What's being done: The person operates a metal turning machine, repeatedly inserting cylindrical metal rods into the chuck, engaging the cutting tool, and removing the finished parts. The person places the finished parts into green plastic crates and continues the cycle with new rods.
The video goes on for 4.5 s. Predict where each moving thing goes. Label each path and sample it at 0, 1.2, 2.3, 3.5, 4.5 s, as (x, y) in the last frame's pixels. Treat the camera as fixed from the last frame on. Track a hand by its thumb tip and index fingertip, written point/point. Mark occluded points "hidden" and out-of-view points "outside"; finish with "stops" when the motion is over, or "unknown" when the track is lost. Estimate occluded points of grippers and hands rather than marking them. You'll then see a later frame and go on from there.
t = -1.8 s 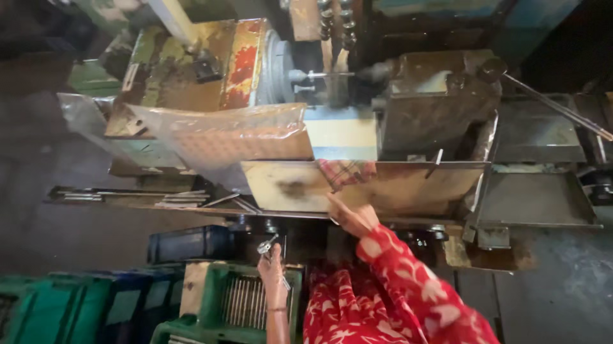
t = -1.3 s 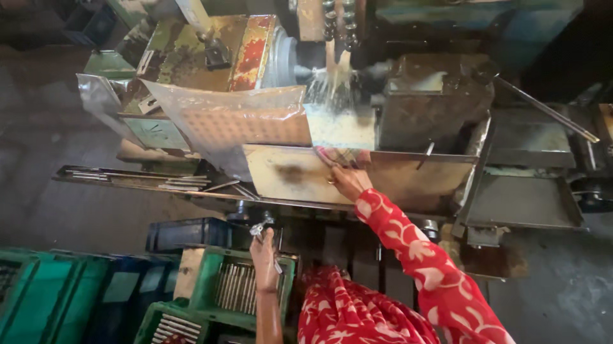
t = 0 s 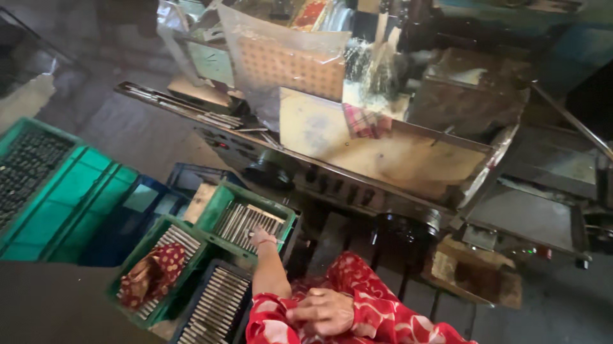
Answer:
metal ring clamp (lathe dog): (253, 232) (198, 243) (191, 267) (205, 274) (192, 288)
small metal wrench: hidden (220, 294) (241, 317) hidden hidden
left hand: (251, 215)/(254, 226) (205, 236)/(201, 242) (195, 260)/(197, 266) (204, 262)/(205, 268) (192, 270)/(195, 275)
right hand: (306, 336)/(305, 327) (211, 329)/(225, 312) (217, 319)/(207, 313) (229, 329)/(218, 321) (219, 328)/(216, 312)

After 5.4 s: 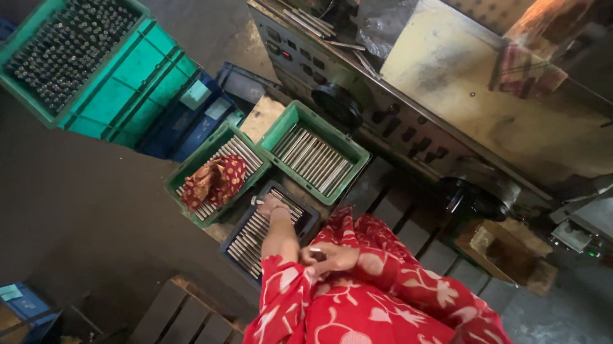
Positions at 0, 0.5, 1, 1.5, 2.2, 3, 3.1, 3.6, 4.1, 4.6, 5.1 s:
metal ring clamp (lathe dog): (256, 201) (297, 160) (329, 160) (322, 160) (403, 152) (445, 199) (451, 201) (462, 195) (533, 184) (523, 193) (555, 111)
steel rod: hidden (295, 164) (328, 161) (322, 161) (332, 182) hidden hidden hidden hidden hidden hidden
steel rod: hidden hidden hidden hidden hidden hidden hidden (302, 206) (515, 201) (528, 195) (511, 134)
small metal wrench: (315, 251) (352, 184) (353, 161) hidden hidden hidden hidden hidden hidden hidden (549, 143)
left hand: (257, 184)/(258, 187) (304, 163)/(301, 159) (345, 153)/(339, 165) (339, 145)/(334, 159) (337, 184)/(343, 179) (251, 229)/(239, 230) (254, 229)/(249, 230) (293, 196)/(292, 189) (510, 194)/(517, 171) (515, 205)/(532, 187) (551, 130)/(538, 130)
right hand: (310, 271)/(315, 263) (353, 187)/(349, 192) (365, 157)/(356, 163) (354, 153)/(343, 153) (422, 165)/(422, 160) (457, 216)/(460, 212) (462, 218)/(464, 214) (471, 210)/(473, 205) (538, 204)/(537, 195) (528, 189)/(519, 208) (542, 141)/(552, 152)

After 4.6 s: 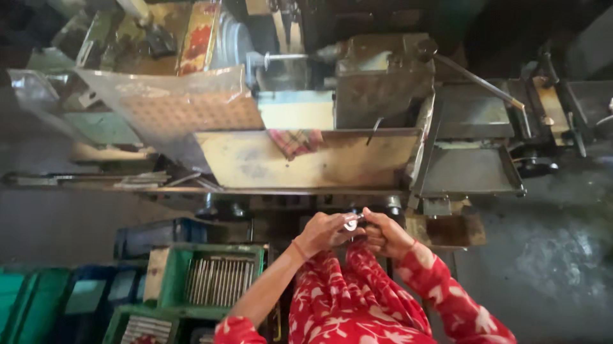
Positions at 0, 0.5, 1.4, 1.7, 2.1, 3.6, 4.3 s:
metal ring clamp (lathe dog): (351, 224) (319, 169) (334, 140) (345, 122) (356, 92) (263, 49) (266, 53)
steel rod: (286, 57) (286, 57) (286, 57) (286, 57) (286, 57) (278, 57) (287, 79)
steel rod: (351, 227) (308, 200) (336, 172) (344, 157) (354, 105) (285, 54) (285, 53)
small metal wrench: hidden (340, 179) (356, 164) (374, 138) (374, 116) (515, 93) hidden
left hand: (358, 232)/(354, 215) (332, 172)/(329, 175) (350, 151)/(346, 148) (366, 131)/(358, 129) (365, 101)/(363, 103) (281, 45)/(265, 45) (299, 72)/(293, 80)
right hand: (368, 206)/(371, 226) (334, 183)/(348, 183) (354, 184)/(348, 184) (369, 155)/(369, 150) (381, 127)/(388, 127) (509, 90)/(512, 105) (435, 198)/(436, 205)

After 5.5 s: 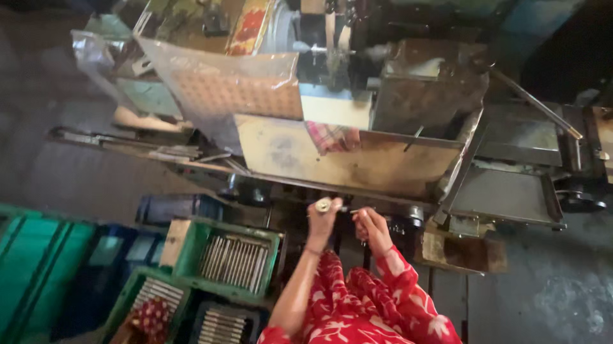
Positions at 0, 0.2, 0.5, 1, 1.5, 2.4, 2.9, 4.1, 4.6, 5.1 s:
metal ring clamp (lathe dog): (324, 204) (342, 217) (336, 238) (290, 265) (243, 270) (327, 277) (338, 263) (265, 263) (228, 262) (238, 224)
steel rod: (323, 205) (342, 218) (336, 240) (288, 269) (241, 272) (327, 276) (339, 262) (260, 268) (225, 264) (250, 265)
small metal wrench: (355, 212) (367, 224) (365, 231) hidden hidden hidden hidden hidden hidden hidden
left hand: (339, 199)/(331, 212) (357, 210)/(349, 225) (354, 227)/(343, 243) (304, 248)/(293, 267) (255, 251)/(258, 268) (329, 260)/(332, 273) (343, 249)/(345, 265) (273, 243)/(263, 262) (234, 242)/(240, 258) (261, 254)/(260, 257)
right hand: (363, 211)/(356, 219) (378, 219)/(369, 220) (377, 228)/(367, 231) (318, 238)/(311, 244) (269, 249)/(266, 246) (472, 226)/(470, 230) (475, 232)/(473, 238) (293, 235)/(288, 242) (252, 240)/(251, 241) (263, 222)/(264, 216)

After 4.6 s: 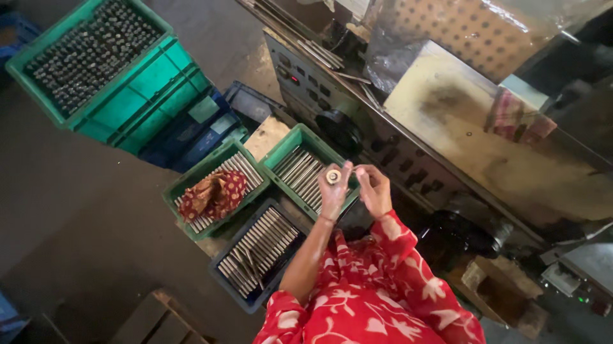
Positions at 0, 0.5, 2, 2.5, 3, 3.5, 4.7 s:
metal ring clamp (lathe dog): (333, 176) (370, 148) (445, 202) (524, 194) (526, 190) (519, 179) (515, 174)
steel rod: (333, 176) (336, 190) hidden hidden hidden hidden hidden
steel rod: hidden hidden (379, 188) (497, 216) (527, 196) (522, 183) (510, 189)
left hand: (347, 163)/(343, 179) (347, 187)/(343, 189) (358, 172)/(369, 162) (525, 205)/(525, 190) (548, 205)/(545, 192) (543, 192)/(536, 179) (535, 188)/(527, 178)
right hand: (359, 171)/(354, 171) (388, 160)/(389, 155) (463, 219)/(463, 212) (545, 218)/(550, 211) (562, 210)/(533, 213) (561, 203)/(539, 206) (524, 199)/(548, 193)

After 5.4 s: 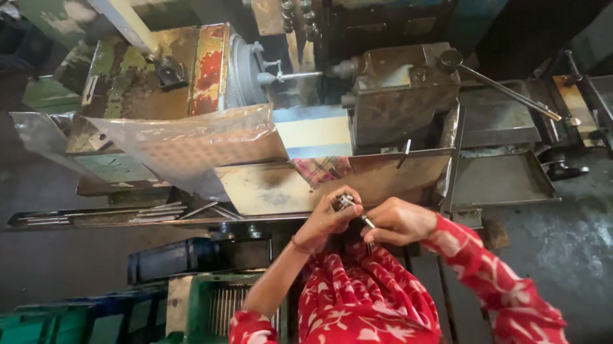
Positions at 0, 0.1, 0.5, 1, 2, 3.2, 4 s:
metal ring clamp (lathe dog): (280, 75) (280, 75) (280, 75) (280, 75) (281, 74) (273, 88) (299, 178)
metal ring clamp (lathe dog): (345, 201) (350, 198) (360, 172) (360, 87) (290, 82) (281, 77) (281, 77)
steel rod: (301, 75) (301, 75) (301, 75) (301, 75) (302, 73) (296, 83) (309, 193)
steel rod: (344, 206) (348, 205) (357, 178) (355, 117) (312, 96) (301, 74) (301, 74)
small metal wrench: (369, 224) (375, 222) (386, 190) (453, 156) (546, 109) hidden hidden
long metal tailstock lever: (509, 92) (509, 92) (509, 92) (509, 92) (495, 100) (509, 89) (509, 89)
left hand: (360, 210)/(356, 207) (366, 207)/(361, 202) (378, 175)/(372, 177) (366, 85)/(364, 87) (297, 73)/(292, 78) (282, 72)/(279, 77) (316, 198)/(319, 206)
right hand: (369, 243)/(370, 235) (379, 241)/(375, 237) (383, 206)/(401, 200) (462, 96)/(468, 95) (541, 113)/(543, 128) (565, 129)/(555, 139) (459, 221)/(457, 227)

